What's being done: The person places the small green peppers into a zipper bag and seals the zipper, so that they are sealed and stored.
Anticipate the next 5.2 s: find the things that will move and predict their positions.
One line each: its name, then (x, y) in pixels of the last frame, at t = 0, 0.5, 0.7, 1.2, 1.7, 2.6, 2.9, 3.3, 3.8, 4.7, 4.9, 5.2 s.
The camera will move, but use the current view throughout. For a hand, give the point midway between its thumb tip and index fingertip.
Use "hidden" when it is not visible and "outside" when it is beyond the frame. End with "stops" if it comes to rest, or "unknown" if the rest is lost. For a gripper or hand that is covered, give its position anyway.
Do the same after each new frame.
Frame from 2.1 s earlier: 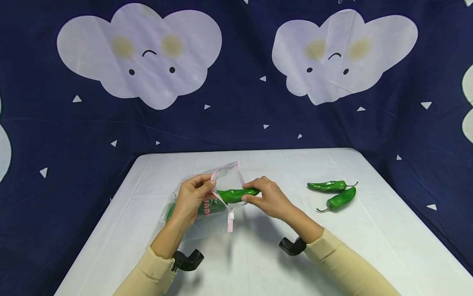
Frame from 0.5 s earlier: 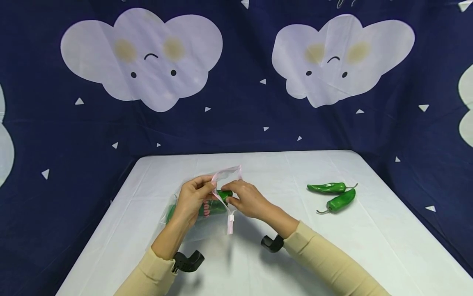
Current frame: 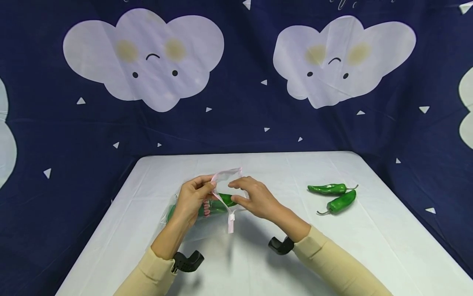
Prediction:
small green pepper: (342, 201) (342, 201) (342, 201) (342, 201) (342, 201) (342, 203) (343, 203) (342, 201) (342, 200) (341, 199) (337, 196) (326, 193)
right hand: (231, 193) (253, 185) (266, 182) (296, 181) (321, 181) (346, 192) (348, 193) (349, 197) (351, 203) (354, 201) (351, 199) (339, 197)

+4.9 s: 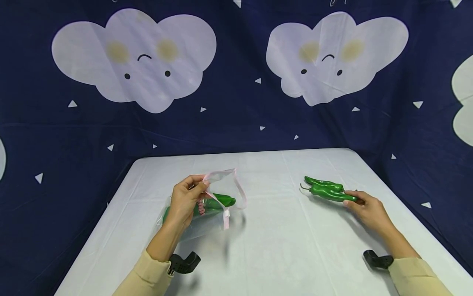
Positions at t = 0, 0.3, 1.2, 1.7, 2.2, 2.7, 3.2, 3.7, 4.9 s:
small green pepper: (330, 194) (319, 192) (282, 189) (265, 192) (247, 195) (235, 198) (226, 201) (220, 203) (206, 218)
right hand: (347, 197) (335, 194) (299, 189) (280, 192) (262, 194) (250, 195) (238, 196) (230, 198) (237, 193)

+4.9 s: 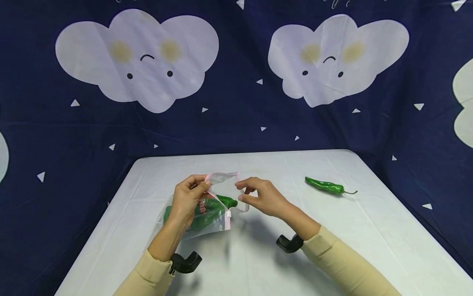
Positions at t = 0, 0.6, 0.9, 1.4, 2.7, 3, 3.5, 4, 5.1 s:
small green pepper: (325, 187) (325, 187) (325, 187) (325, 187) (325, 185) (325, 186) (322, 185) (302, 181) (259, 189)
right hand: (238, 193) (266, 185) (283, 182) (308, 180) (339, 186) (339, 188) (336, 187) (317, 183) (274, 189)

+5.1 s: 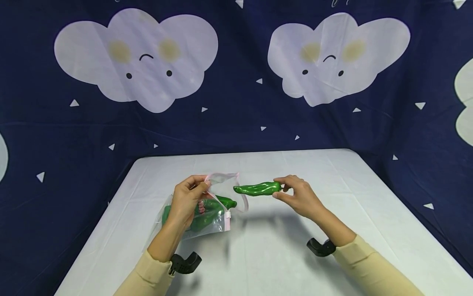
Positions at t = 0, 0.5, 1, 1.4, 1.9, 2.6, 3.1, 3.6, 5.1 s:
small green pepper: (258, 189) (242, 195) (230, 197) (222, 199) (216, 202) (210, 205) (211, 205) (211, 205) hidden
right hand: (273, 189) (258, 193) (246, 195) (236, 195) (226, 198) (230, 195) (241, 198) (238, 200) (250, 194)

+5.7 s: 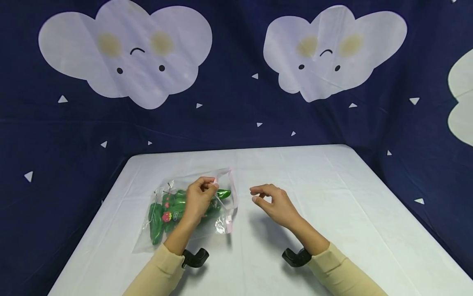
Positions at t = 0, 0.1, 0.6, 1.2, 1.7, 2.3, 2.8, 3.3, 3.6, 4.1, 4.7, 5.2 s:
left hand: (217, 183) (219, 184) (222, 186) (217, 201) (225, 230) (231, 252) (234, 247) (233, 240) stops
right hand: (252, 194) (252, 195) (253, 197) (252, 202) (248, 208) (240, 219) (234, 226) (231, 228) (231, 229) (232, 228) (233, 220) (233, 212)

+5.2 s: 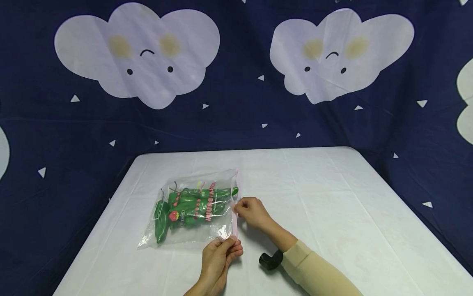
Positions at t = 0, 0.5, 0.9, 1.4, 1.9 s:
right hand: (237, 211) (239, 198) (238, 187) (237, 179) unknown

